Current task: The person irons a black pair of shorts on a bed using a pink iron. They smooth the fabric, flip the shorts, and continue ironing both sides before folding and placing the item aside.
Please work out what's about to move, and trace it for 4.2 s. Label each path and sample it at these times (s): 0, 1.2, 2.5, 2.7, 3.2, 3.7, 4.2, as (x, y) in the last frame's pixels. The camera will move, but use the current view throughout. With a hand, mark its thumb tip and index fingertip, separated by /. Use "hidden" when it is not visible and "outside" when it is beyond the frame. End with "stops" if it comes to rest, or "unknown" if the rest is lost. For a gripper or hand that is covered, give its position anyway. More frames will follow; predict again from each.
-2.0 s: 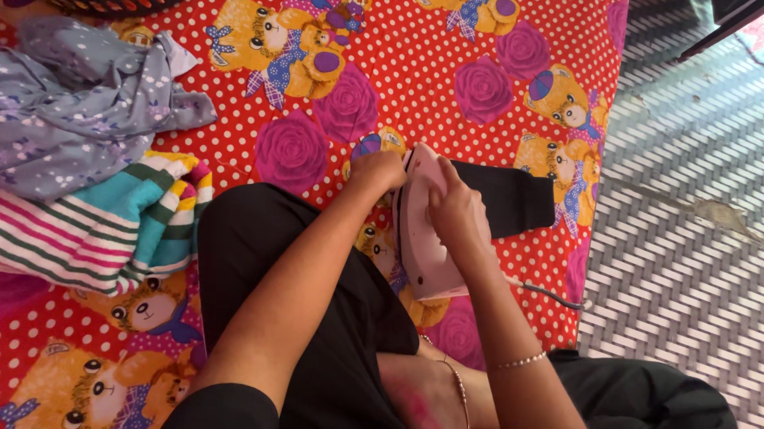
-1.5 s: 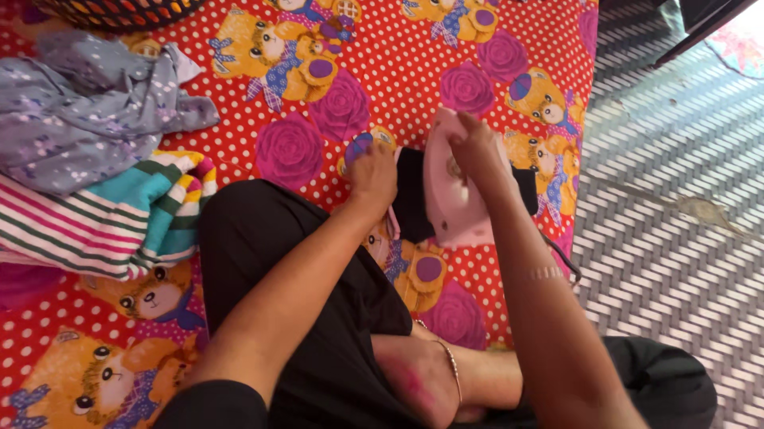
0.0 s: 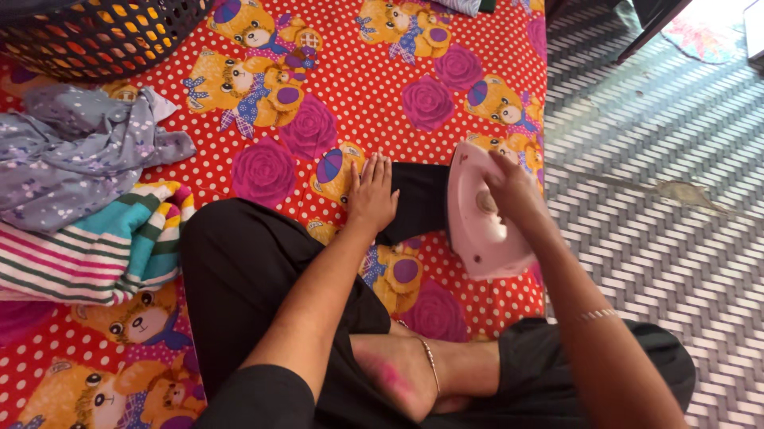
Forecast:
pink clothes iron: (486, 214) (462, 285) (474, 295) stops
black shorts with pink trim: (420, 200) (467, 161) (410, 178) (422, 191) (427, 206) (417, 202) (417, 202)
left hand: (397, 191)/(385, 157) (521, 136)/(509, 100) (360, 160)/(345, 160) (366, 179)/(351, 180) (384, 174)/(364, 179) (404, 190)/(406, 165) (414, 225)/(387, 170)
right hand: (484, 174)/(490, 150) (445, 282)/(465, 270) (454, 175)/(467, 179) (470, 187)/(482, 191) (455, 163)/(474, 166) (427, 194)/(426, 171) (427, 205)/(434, 163)

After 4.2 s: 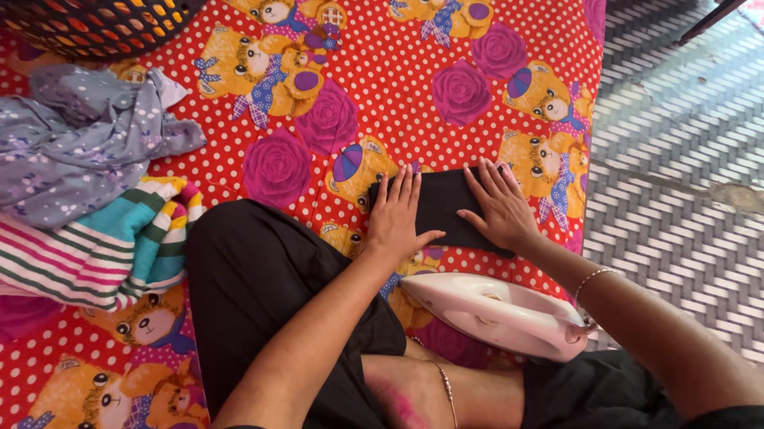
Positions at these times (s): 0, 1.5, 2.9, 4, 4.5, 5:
pink clothes iron: (499, 313) (433, 223) (502, 265) (570, 269) (446, 310) (449, 316)
black shorts with pink trim: (446, 209) (478, 206) (448, 206) (456, 206) (459, 202) (475, 214)
left hand: (441, 233)/(415, 171) (388, 189)/(369, 192) (435, 229)/(434, 185) (403, 182)/(377, 159) (401, 187)/(375, 183) (467, 171)/(461, 181)
right hand: (458, 212)/(468, 167) (424, 195)/(432, 159) (497, 228)/(506, 200) (560, 242)/(562, 213) (429, 320)/(415, 283) (484, 177)/(468, 188)

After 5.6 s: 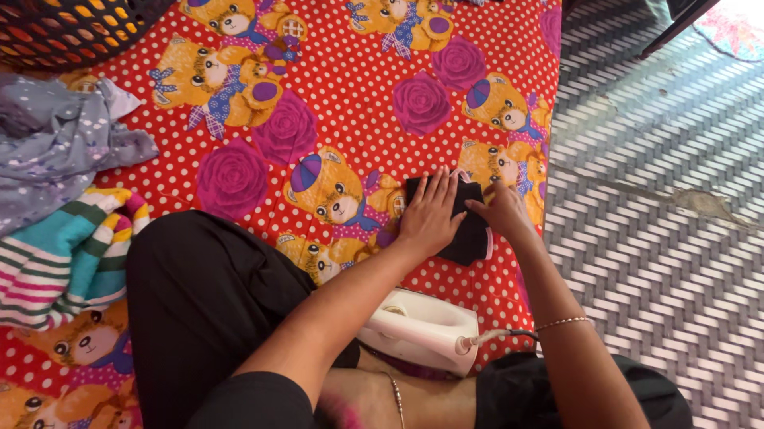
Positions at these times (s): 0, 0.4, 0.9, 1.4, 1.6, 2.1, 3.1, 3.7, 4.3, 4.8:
black shorts with pink trim: (460, 223) (462, 227) (453, 198) (351, 103) (318, 82) (191, 17) outside outside stops
dark plastic laundry basket: (72, 31) (72, 31) (72, 31) (72, 31) outside outside outside outside outside outside
left hand: (465, 214)/(454, 172) (467, 221)/(452, 175) (277, 115)/(262, 75) outside outside outside outside (169, 39)/(124, 31) (143, 45)/(80, 0) (150, 70)/(95, 24)
right hand: (469, 206)/(487, 197) (470, 212)/(481, 213) (479, 181)/(474, 172) (406, 95)/(385, 108) (374, 70)/(356, 93) outside/(243, 14) outside outside outside outside

